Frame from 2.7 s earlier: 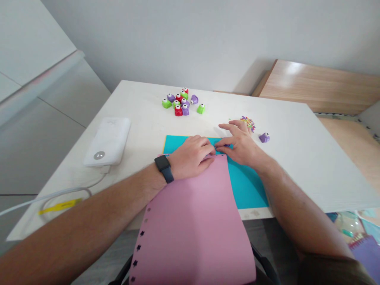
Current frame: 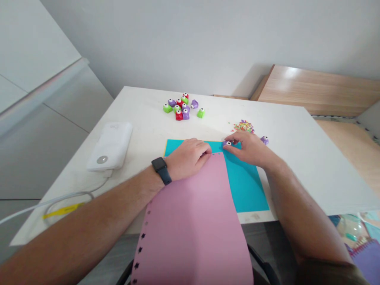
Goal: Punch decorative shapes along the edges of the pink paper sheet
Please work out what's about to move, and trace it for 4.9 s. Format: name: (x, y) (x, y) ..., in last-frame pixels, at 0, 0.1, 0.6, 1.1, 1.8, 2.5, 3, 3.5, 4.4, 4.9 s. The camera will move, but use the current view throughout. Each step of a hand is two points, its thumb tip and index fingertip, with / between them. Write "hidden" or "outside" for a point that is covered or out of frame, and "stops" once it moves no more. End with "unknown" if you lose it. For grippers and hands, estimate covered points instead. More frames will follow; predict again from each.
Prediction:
pink paper sheet: (193, 215) (192, 212) (194, 199) (209, 187) (218, 190) (228, 182) (227, 180) (232, 186) (234, 183) (235, 184)
purple craft punch: (227, 145) (227, 145) (227, 143) (232, 137) (232, 137) (233, 135) (228, 135) (206, 137) stops
left hand: (209, 154)/(210, 157) (208, 153)/(209, 157) (200, 143)/(200, 145) (190, 137)/(189, 139) (194, 141)/(192, 144) (195, 143)/(192, 144) (195, 145)/(190, 143) (201, 154)/(196, 151) (200, 149)/(198, 149) (199, 151)/(199, 152)
right hand: (225, 146)/(224, 143) (226, 147)/(224, 143) (226, 146)/(224, 143) (232, 138)/(230, 137) (232, 138)/(229, 137) (234, 136)/(231, 136) (230, 136)/(227, 134) (207, 138)/(205, 135) (208, 136)/(205, 132) (206, 139)/(203, 134)

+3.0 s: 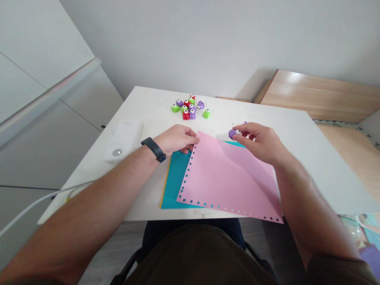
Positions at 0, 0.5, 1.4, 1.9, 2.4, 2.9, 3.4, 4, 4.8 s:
pink paper sheet: (230, 176) (236, 180) (238, 178) (238, 179) (238, 179) (241, 178) (238, 181) stops
purple craft punch: (233, 134) (212, 136) (212, 134) (209, 136) (208, 139) (207, 142) stops
left hand: (201, 143)/(196, 141) (206, 152)/(201, 148) (205, 147)/(203, 147) (204, 149)/(204, 149) (204, 148)/(204, 150) (206, 149)/(205, 151) (202, 151)/(202, 152) stops
right hand: (234, 135)/(231, 133) (212, 136)/(210, 133) (213, 135)/(210, 131) (211, 138)/(208, 133) (209, 141)/(206, 136) (208, 144)/(206, 141) (208, 146)/(204, 143) (208, 146)/(204, 143) (209, 150)/(203, 145)

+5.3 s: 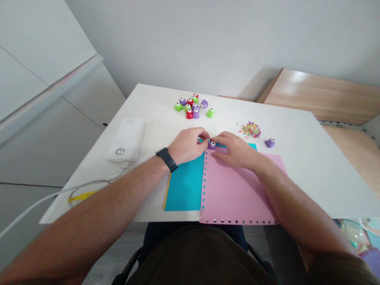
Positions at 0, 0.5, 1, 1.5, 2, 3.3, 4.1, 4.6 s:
left hand: (208, 142)/(209, 139) (213, 145)/(216, 142) (214, 145)/(217, 144) (214, 143)/(216, 143) (214, 142)/(216, 143) (214, 144)/(215, 144) (211, 139)/(213, 140) (213, 139)/(214, 141)
right hand: (215, 153)/(208, 143) (220, 151)/(218, 143) (216, 183)/(215, 162) (216, 180)/(215, 161) (216, 173)/(217, 164) (217, 173)/(217, 164) (219, 164)/(216, 152) (227, 152)/(215, 148)

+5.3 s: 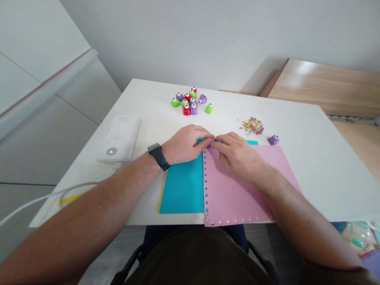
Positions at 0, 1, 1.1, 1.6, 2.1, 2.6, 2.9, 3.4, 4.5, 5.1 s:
left hand: (212, 141)/(216, 142) (204, 143)/(207, 139) (203, 143)/(207, 139) (203, 143)/(208, 141) (203, 143)/(209, 141) (203, 143)/(209, 141) (203, 143)/(209, 141) (203, 143)/(209, 141) (205, 142)/(217, 142) (203, 144)/(216, 144)

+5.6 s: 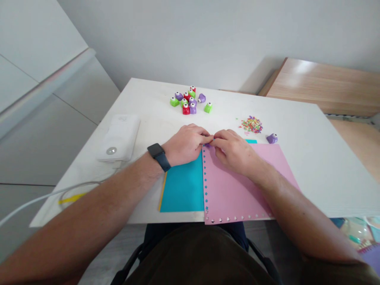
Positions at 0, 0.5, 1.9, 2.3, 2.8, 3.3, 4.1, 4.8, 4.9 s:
left hand: (201, 143)/(215, 143) (202, 141)/(216, 136) (202, 142)/(208, 137) (203, 142)/(209, 138) (206, 140)/(216, 135) (209, 143)/(219, 141) stops

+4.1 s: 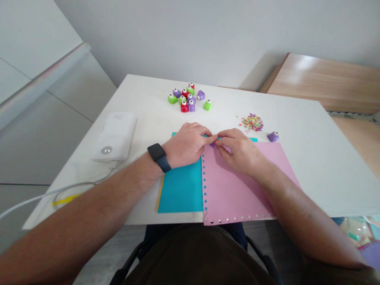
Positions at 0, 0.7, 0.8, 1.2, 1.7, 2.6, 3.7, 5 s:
left hand: (203, 145)/(218, 142) (203, 145)/(218, 142) (203, 145)/(219, 140) (203, 143)/(214, 133) (205, 142)/(212, 136) (204, 140)/(211, 135) (211, 147)/(224, 140) (209, 146)/(219, 134)
right hand: (220, 146)/(213, 149) (220, 146)/(212, 148) (220, 145)/(213, 147) (219, 145)/(212, 144) (218, 144)/(213, 142) (223, 144)/(219, 142) (224, 144)/(217, 147) (223, 145)/(219, 143)

